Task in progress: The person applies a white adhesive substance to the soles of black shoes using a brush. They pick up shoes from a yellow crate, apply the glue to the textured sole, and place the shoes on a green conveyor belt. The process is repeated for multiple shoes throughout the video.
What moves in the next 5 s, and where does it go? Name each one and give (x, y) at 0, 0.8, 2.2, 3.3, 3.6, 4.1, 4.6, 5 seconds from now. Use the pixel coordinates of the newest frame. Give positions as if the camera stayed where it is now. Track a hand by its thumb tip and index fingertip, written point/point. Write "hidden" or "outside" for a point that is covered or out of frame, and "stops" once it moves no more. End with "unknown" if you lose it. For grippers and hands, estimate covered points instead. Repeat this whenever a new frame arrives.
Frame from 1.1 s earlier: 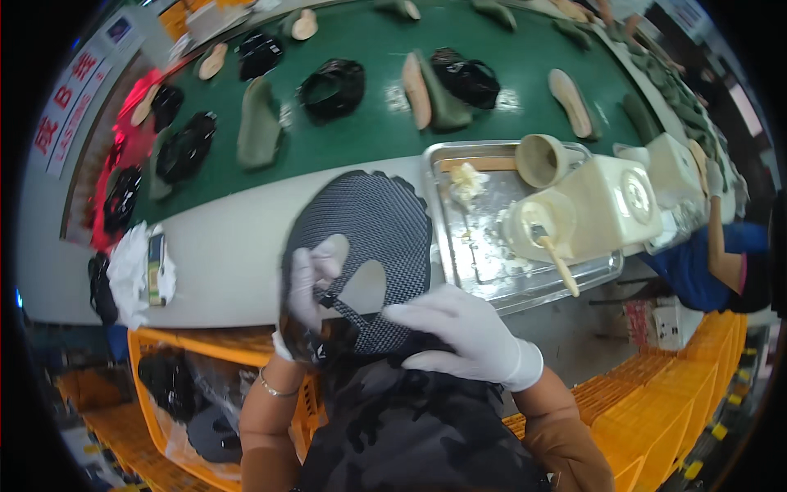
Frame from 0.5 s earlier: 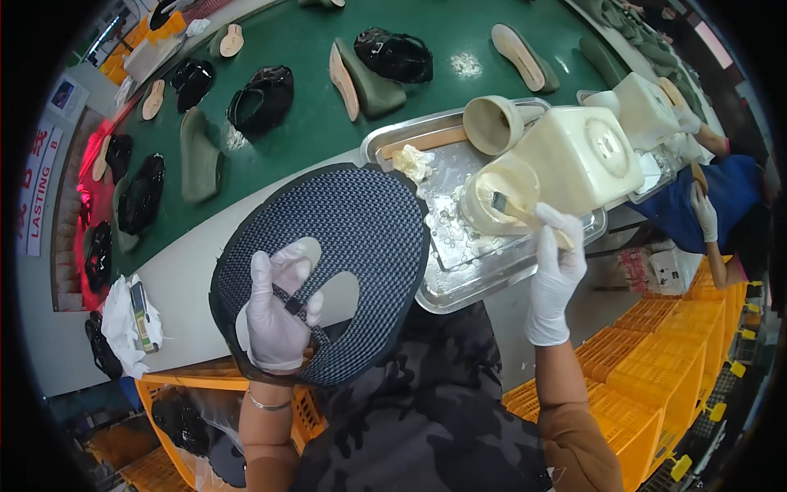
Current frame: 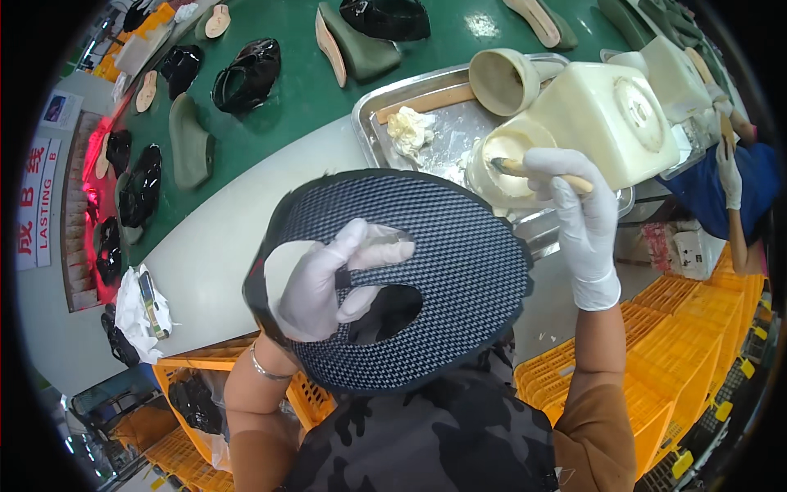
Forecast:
black shoe upper with mesh lining: (393, 278) (442, 293) (382, 268) (344, 224) (340, 216) (348, 207) (361, 188) (292, 123)
wooden-handled glue brush: (539, 173) (554, 199) (583, 216) (548, 207) (566, 224) (539, 220) (559, 265) (532, 265)
left hand: (353, 225)/(393, 240) (445, 260)/(453, 267) (296, 275)/(348, 235) (260, 250)/(302, 198) (267, 257)/(285, 200) (296, 282)/(323, 188) (308, 261)/(301, 189) (293, 209)/(250, 150)
right hand: (555, 178)/(540, 158) (525, 209)/(508, 189) (632, 208)/(619, 181) (599, 179)/(583, 166) (611, 197)/(602, 180) (577, 195)/(576, 175) (562, 229)/(570, 195) (471, 263)/(441, 234)

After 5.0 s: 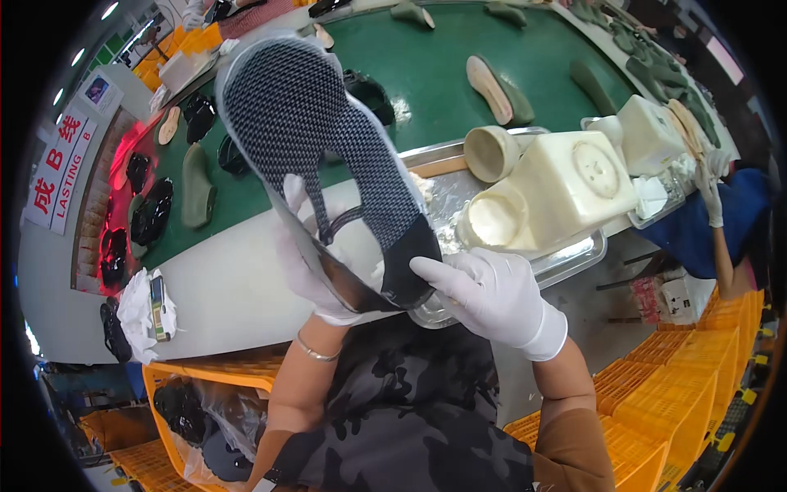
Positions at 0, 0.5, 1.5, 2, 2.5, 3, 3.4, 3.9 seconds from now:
black shoe upper with mesh lining: (330, 172) (329, 182) (367, 308) (385, 317) (374, 285) (345, 240) (378, 120) (507, 58)
wooden-handled glue brush: (486, 280) (485, 287) (482, 303) (499, 316) (479, 259) (547, 168) (549, 181) (558, 180)
left hand: (323, 231)/(295, 186) (378, 274)/(337, 204) (395, 335)/(385, 245) (376, 332)/(351, 214) (376, 354)/(354, 231) (363, 269)/(374, 253) (378, 138)/(378, 133) (503, 58)/(490, 56)
right hand: (447, 289)/(423, 260) (457, 276)/(444, 250) (477, 285)/(490, 260) (526, 295)/(518, 274) (488, 253)/(496, 239) (575, 131)/(563, 132) (559, 151)/(555, 153) (553, 180)/(552, 170)

